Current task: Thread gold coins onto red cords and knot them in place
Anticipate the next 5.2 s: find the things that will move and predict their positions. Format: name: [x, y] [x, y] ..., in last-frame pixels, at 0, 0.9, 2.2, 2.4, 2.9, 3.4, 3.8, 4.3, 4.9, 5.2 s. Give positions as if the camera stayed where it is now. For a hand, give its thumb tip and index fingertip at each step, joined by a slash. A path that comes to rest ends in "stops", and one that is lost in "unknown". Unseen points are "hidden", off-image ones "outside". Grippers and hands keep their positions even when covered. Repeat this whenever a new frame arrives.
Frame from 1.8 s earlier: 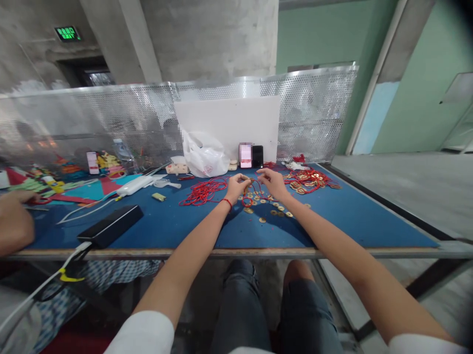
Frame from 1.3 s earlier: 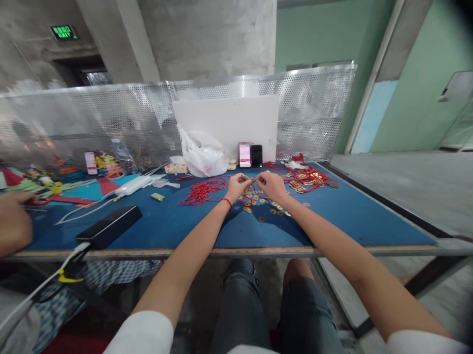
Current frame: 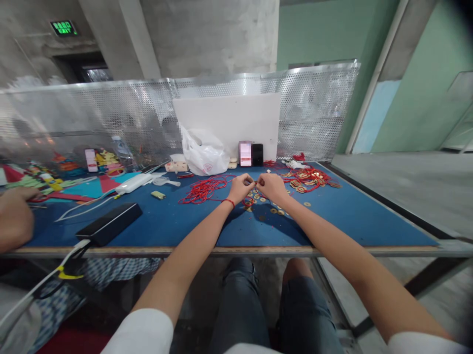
right hand: [258, 184]/[259, 185] [257, 183]/[259, 184] [283, 165]/[287, 164] [251, 189]/[252, 186] [262, 172]/[266, 181] [261, 175]/[266, 184] [261, 178]/[268, 186] [261, 177]/[267, 185] [256, 182]/[254, 182] [258, 186]/[256, 185]

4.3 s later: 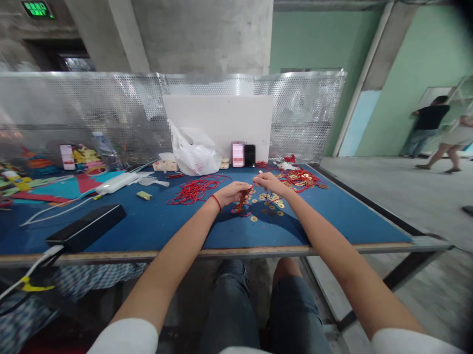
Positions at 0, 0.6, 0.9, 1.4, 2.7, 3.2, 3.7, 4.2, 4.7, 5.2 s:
left hand: [253, 187]/[251, 191] [247, 184]/[246, 186] [249, 186]/[247, 188] [249, 185]/[247, 187] [256, 192]/[253, 193] [253, 186]/[250, 187] [253, 185]/[249, 185] [254, 183]/[250, 183] [249, 181]/[245, 182] [251, 186]/[246, 188]
right hand: [253, 178]/[259, 187] [248, 183]/[246, 183] [250, 187]/[248, 187] [253, 182]/[254, 185] [252, 181]/[254, 183] [249, 181]/[251, 184] [249, 181]/[250, 185] [248, 182]/[253, 185] [249, 183]/[250, 184] [255, 186]/[255, 188]

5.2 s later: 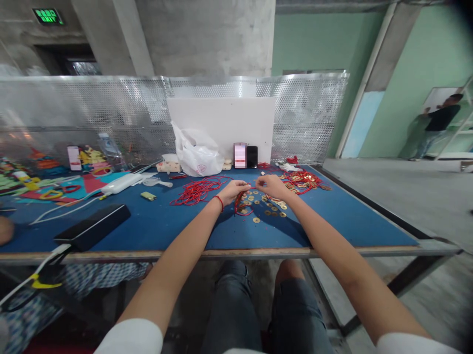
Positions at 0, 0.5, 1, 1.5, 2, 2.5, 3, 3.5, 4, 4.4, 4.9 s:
red cord strung with gold coins: [239, 199] [241, 194] [237, 188] [236, 191] [233, 193] [237, 197] [244, 197] [247, 197] [247, 200] [245, 202] [243, 199]
left hand: [254, 187]/[249, 189] [252, 180]/[249, 181] [240, 170]/[237, 173] [245, 174]/[242, 176] [237, 175]/[235, 177] [242, 180]/[238, 182] [250, 187]/[248, 188] [253, 189]/[252, 192] [258, 192]/[255, 194] [254, 185]/[252, 188] [252, 187]/[251, 187]
right hand: [258, 187]/[258, 189] [253, 182]/[254, 186] [261, 186]/[263, 190] [246, 190]/[242, 188] [256, 185]/[250, 181] [262, 169]/[258, 173] [250, 189]/[254, 196] [251, 185]/[254, 188] [261, 175]/[266, 177] [268, 172]/[273, 170] [248, 190]/[248, 189]

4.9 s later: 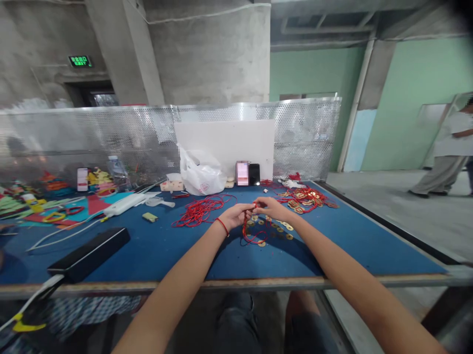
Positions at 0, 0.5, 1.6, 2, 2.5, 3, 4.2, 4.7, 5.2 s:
red cord strung with gold coins: [247, 220] [247, 221] [250, 220] [249, 219] [249, 214] [249, 209] [248, 206] [246, 201] [251, 195]
left hand: [256, 206]/[256, 207] [254, 206]/[254, 207] [261, 203]/[255, 209] [257, 200]/[257, 208] [255, 199]/[257, 207] [255, 198]/[253, 206] [251, 198]/[243, 208] [246, 188]/[246, 198] [255, 197]/[255, 199]
right hand: [252, 211]/[252, 209] [254, 208]/[258, 209] [257, 200]/[263, 206] [261, 194]/[268, 198] [263, 190]/[272, 195] [268, 187]/[278, 193] [266, 196]/[264, 197] [257, 200]/[263, 207] [255, 198]/[253, 204]

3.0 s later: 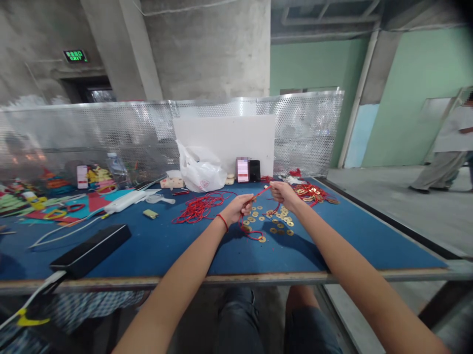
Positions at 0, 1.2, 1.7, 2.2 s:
red cord strung with gold coins: [250, 206] [249, 202] [246, 197] [252, 191]
left hand: [256, 194]/[254, 202] [251, 194]/[244, 204] [246, 184]/[246, 194] [255, 193]/[256, 195]
right hand: [269, 183]/[279, 189] [267, 192]/[265, 193] [258, 196]/[263, 203] [256, 195]/[253, 200]

